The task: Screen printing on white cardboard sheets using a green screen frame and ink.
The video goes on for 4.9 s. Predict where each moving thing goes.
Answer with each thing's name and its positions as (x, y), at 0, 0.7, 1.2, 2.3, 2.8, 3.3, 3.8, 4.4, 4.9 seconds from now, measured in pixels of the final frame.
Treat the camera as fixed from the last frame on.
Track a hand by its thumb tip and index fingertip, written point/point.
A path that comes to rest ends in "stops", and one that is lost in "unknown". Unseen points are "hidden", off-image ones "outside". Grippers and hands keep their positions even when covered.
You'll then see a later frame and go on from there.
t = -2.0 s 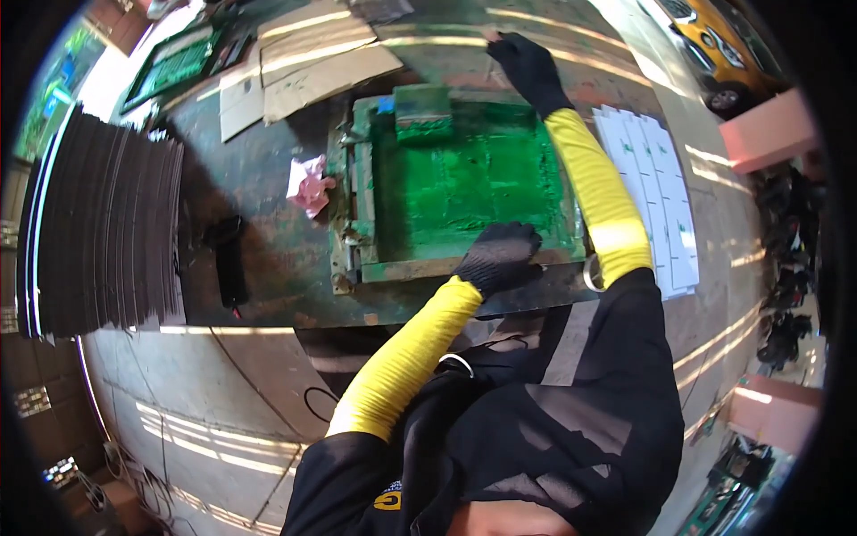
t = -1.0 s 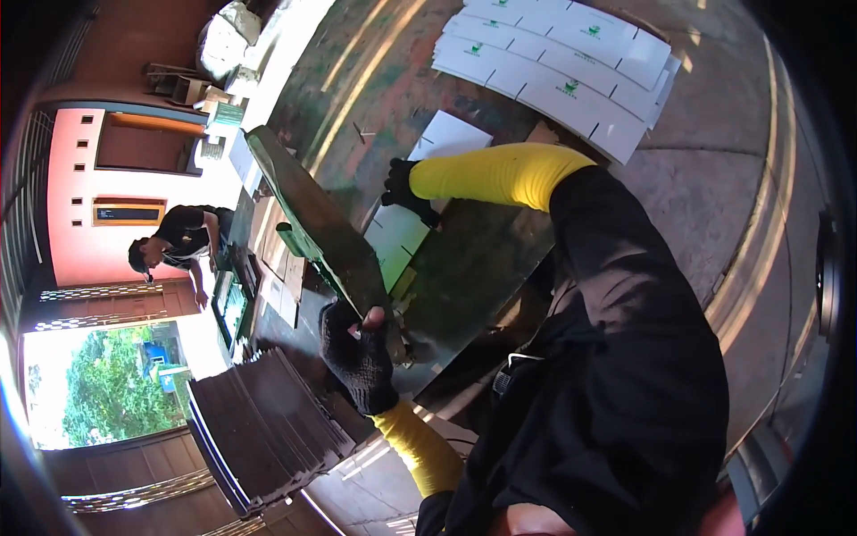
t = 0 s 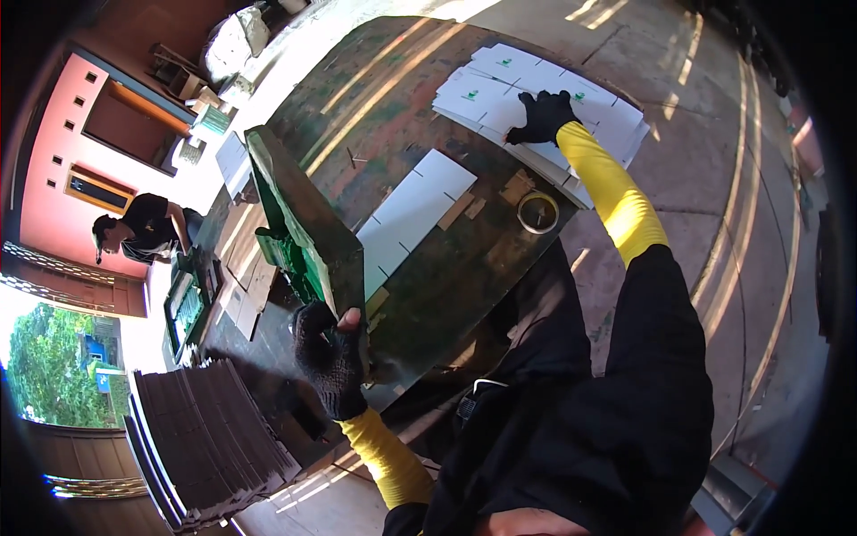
green screen printing frame: (308, 234) (371, 231) (390, 251) (327, 244) (316, 241) (340, 233) (327, 242) (331, 238) (335, 238)
white slotted cardboard sheet: (406, 218) (432, 170) (419, 162) (401, 230) (405, 231) (413, 212) (405, 218) stops
left hand: (357, 311)/(332, 318) (427, 276)/(405, 280) (472, 268)/(452, 263) (354, 308)/(330, 295) (353, 309)/(333, 310) (377, 310)/(351, 309) (365, 317)/(338, 315) stops
right hand: (507, 141)/(524, 94) (449, 177)/(448, 169) (457, 170)/(452, 161) (355, 226)/(352, 199) (363, 219)/(360, 193) (391, 210)/(387, 184) (367, 250)/(358, 220) (370, 247)/(358, 219) (433, 166)/(442, 140)

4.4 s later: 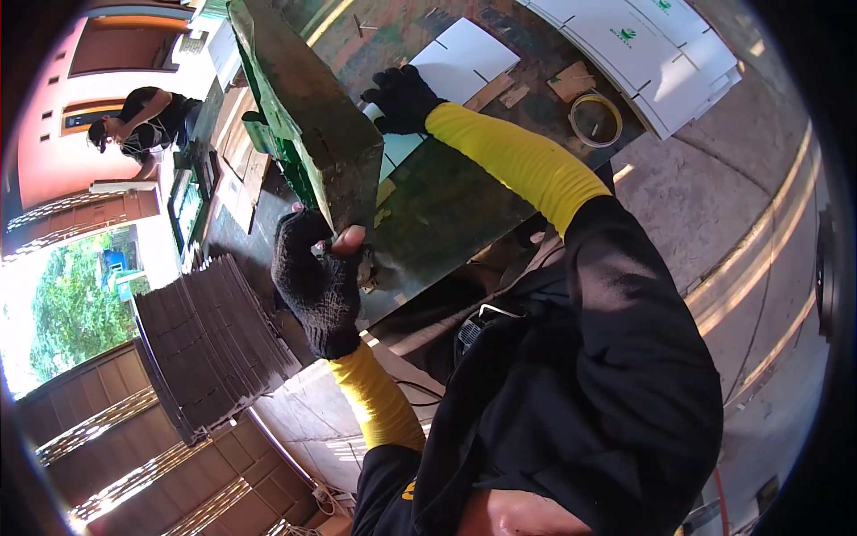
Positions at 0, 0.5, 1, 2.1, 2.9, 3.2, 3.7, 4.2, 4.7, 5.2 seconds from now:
green screen printing frame: (311, 134) (315, 133) (302, 135) (408, 138) (392, 145) (399, 141) (396, 143) (392, 147) (402, 134) (399, 138)
ink-stained squeegee: (258, 133) (258, 133) (258, 133) (258, 133) (259, 174) (277, 147) (305, 149) (243, 222) (266, 260) (252, 199)
white slotted cardboard sheet: (422, 96) (416, 98) (416, 102) (471, 42) (388, 66) (388, 66) hidden hidden hidden hidden
left hand: (360, 230)/(325, 230) (359, 230)/(325, 233) (354, 234)/(319, 237) (506, 173)/(476, 168) (515, 174)/(499, 161) (514, 170)/(493, 152) (518, 170)/(496, 147) (519, 168)/(499, 145) (523, 141)/(513, 117) (520, 167)/(502, 147)
right hand: (378, 128)/(366, 96) (463, 40)/(479, 11) (483, 60)/(499, 38) (511, 52)/(501, 45) (314, 153)/(315, 115) (355, 104)/(366, 75) (395, 92)/(411, 62) (338, 129)/(350, 100) (340, 207)/(345, 171) (303, 115)/(329, 85)

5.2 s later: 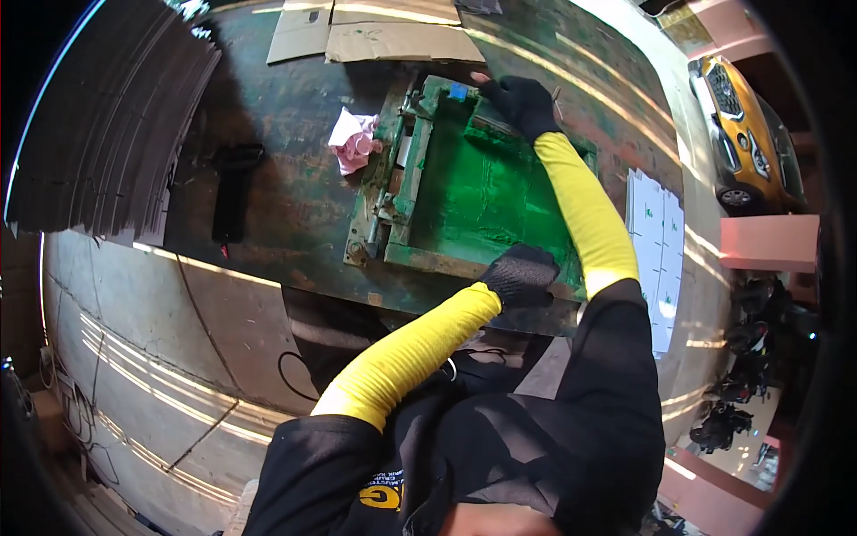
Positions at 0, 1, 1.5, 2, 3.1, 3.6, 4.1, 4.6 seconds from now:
green screen printing frame: (493, 188) (604, 193) (588, 158) (595, 153) (557, 128) (583, 167) (521, 203) (498, 191)
ink-stained squeegee: (493, 121) (622, 154) stops
white slotted cardboard sheet: hidden (544, 181) (520, 177) (573, 186) (649, 270) stops
white slotted cardboard sheet: hidden hidden hidden (506, 200) (504, 175) (515, 183) (588, 203) (594, 218)
left hand: (544, 297)/(544, 275) (561, 295)/(560, 277) (525, 246)/(509, 233) (525, 248)/(508, 230) (497, 236)/(474, 190) (529, 258)/(509, 224) (539, 290)/(530, 267) (537, 291)/(530, 270)
right hand: (475, 84)/(502, 95) (477, 187)/(485, 158) (491, 206)/(487, 142) (543, 209)/(573, 136) (541, 198)/(574, 182) (551, 201)/(576, 186) (582, 204)/(585, 187) (525, 144)/(544, 121)

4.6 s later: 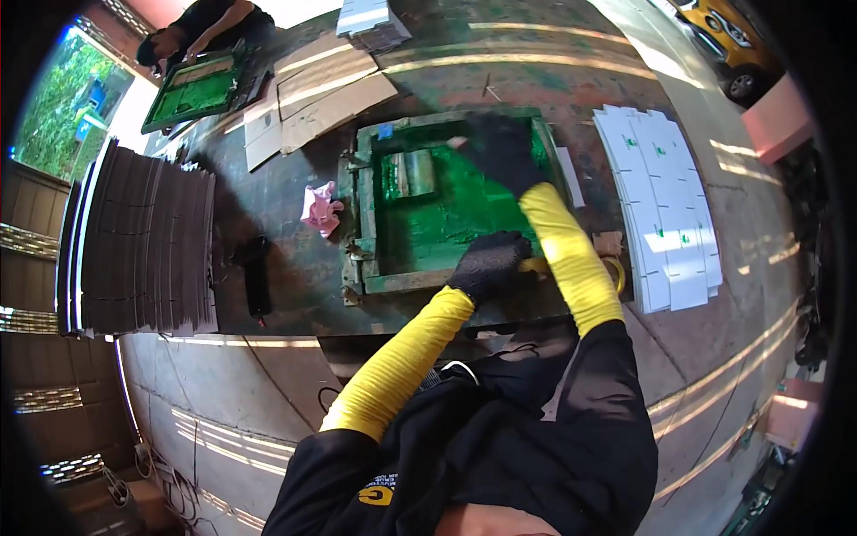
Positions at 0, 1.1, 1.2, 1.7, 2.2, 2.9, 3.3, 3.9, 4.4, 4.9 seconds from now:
ink-stained squeegee: (408, 176) (401, 171) (400, 170) (407, 160) (384, 167) (387, 157) (392, 163) (425, 202) (423, 197) (415, 169)
left hand: (535, 275)/(523, 258) (537, 275)/(534, 262) (537, 273)/(534, 261) (533, 273)/(531, 250) (499, 263)/(499, 244) (513, 259)/(519, 240) (524, 264)/(523, 239) (547, 269)/(540, 236) (550, 265)/(544, 238) (539, 277)/(537, 257)
right hand: (465, 144)/(474, 114) (421, 182)/(409, 132) (407, 175)/(404, 137) (394, 148)/(393, 157) (366, 160)/(373, 155) (356, 177)/(389, 171) (390, 188)/(414, 172) (444, 224)/(434, 198) (444, 217)/(431, 189) (419, 183)/(423, 150)

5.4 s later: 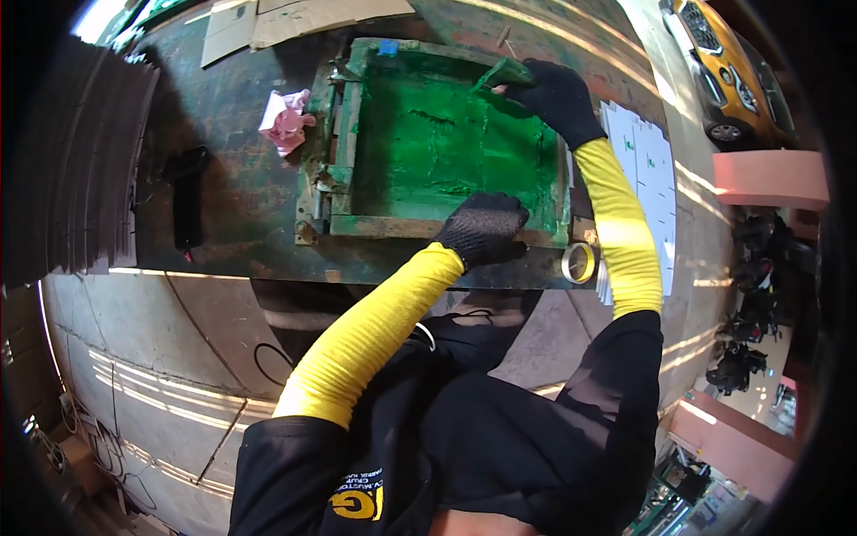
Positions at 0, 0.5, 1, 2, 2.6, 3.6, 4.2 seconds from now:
green screen printing frame: (453, 145) (457, 153) (449, 147) (448, 144) (442, 152) (487, 179) (510, 141)
ink-stained squeegee: (503, 83) (513, 93) (514, 132) (426, 113) (421, 68) (355, 3) (355, 3)
left hand: (521, 252)/(514, 225) (517, 252)/(512, 224) (516, 251)/(509, 224) (521, 247)/(516, 228) (514, 253)/(510, 228) (496, 235)/(498, 219) (472, 202)/(464, 155)
right hand: (495, 96)/(513, 78) (503, 104)/(528, 94) (504, 139)/(521, 126) (412, 131)/(425, 108) (409, 43)/(427, 20) (581, 148)/(580, 139) (565, 140)/(563, 136)

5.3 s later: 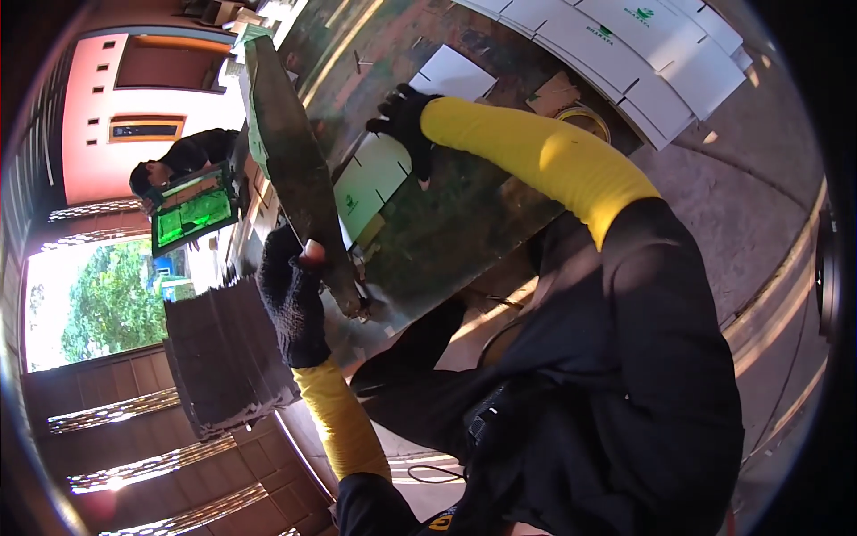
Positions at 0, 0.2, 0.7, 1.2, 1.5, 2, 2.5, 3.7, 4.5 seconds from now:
green screen printing frame: (295, 167) (285, 168) (288, 168) (297, 163) (288, 170) (286, 169) (333, 140) (427, 131) (485, 113)
white slotted cardboard sheet: (395, 150) (391, 142) (396, 91) outside outside outside outside outside hidden
roll of yellowish tape: (583, 127) (583, 127) (583, 127) (583, 127) (583, 127) (583, 127) (557, 152) (384, 298) (384, 298)
left hand: (308, 254)/(286, 228) (310, 254)/(289, 227) (293, 258)/(279, 234) (281, 266)/(272, 238) (284, 265)/(268, 242) (284, 264)/(280, 247) (302, 237)/(298, 252) (479, 192)/(448, 176) (529, 254)/(532, 243)
right hand: (424, 176)/(369, 121) (423, 171)/(361, 129) (418, 140)/(337, 100) outside outside outside (568, 178)/(576, 162) (548, 262)/(552, 254) (260, 122)/(269, 100)

